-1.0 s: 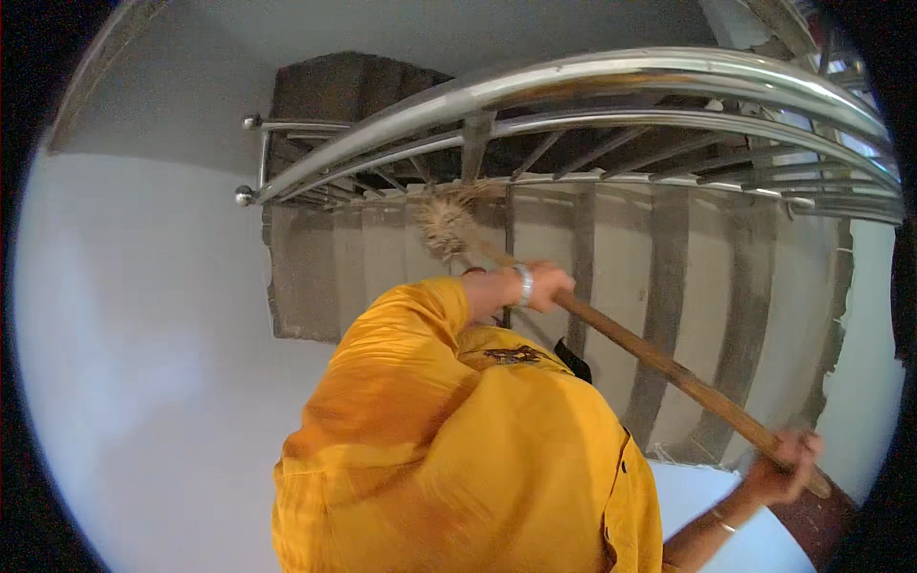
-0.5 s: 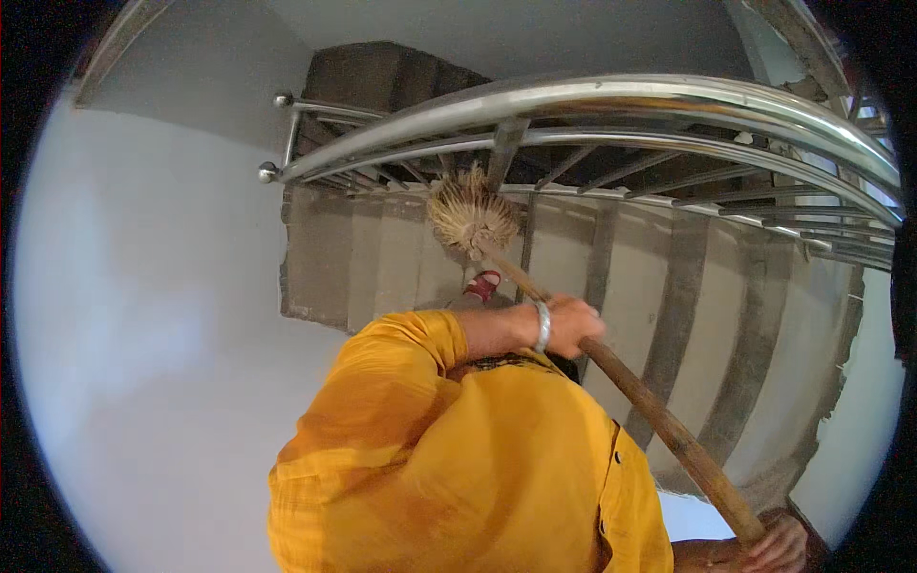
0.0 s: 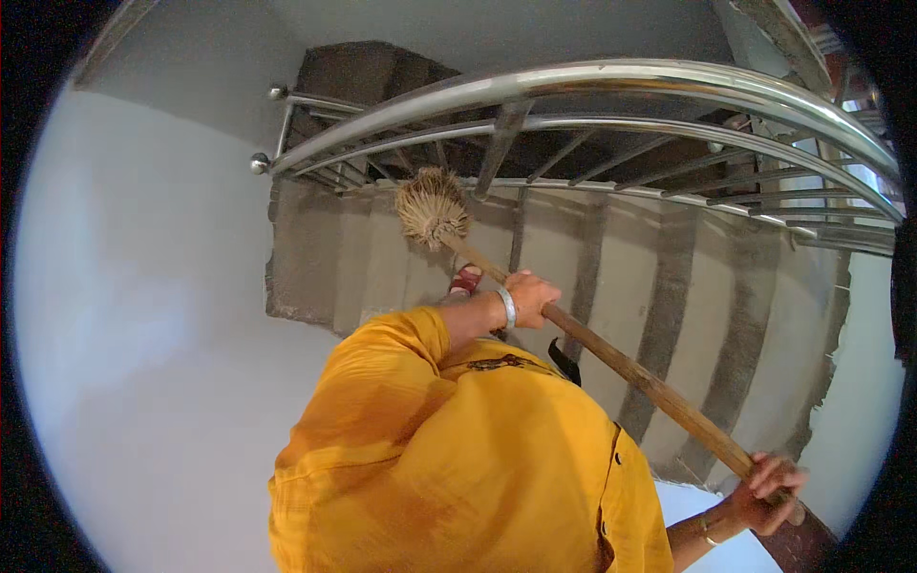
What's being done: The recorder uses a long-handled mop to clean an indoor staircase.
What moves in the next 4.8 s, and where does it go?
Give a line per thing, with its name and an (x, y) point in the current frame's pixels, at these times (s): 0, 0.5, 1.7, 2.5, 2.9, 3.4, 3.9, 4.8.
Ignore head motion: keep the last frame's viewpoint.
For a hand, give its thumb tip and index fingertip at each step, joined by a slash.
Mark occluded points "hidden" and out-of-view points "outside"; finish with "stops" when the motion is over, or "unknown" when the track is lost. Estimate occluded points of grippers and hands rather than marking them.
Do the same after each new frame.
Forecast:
wooden-handled string mop: (590, 341) (549, 310) (445, 231) (421, 215) (414, 212) (499, 278) (634, 294) (519, 296)
left hand: (536, 311)/(545, 299) (512, 291)/(515, 279) (439, 239)/(438, 226) (416, 234)/(411, 222) (413, 222)/(409, 212) (470, 299)/(466, 287) (645, 316)/(641, 303) (460, 301)/(460, 288)
right hand: (782, 498)/(783, 482) (742, 432)/(743, 414) (489, 245)/(483, 236) (453, 204)/(450, 198) (436, 210)/(430, 202) (725, 218)/(713, 213) (847, 388)/(844, 375) (694, 310)/(690, 295)

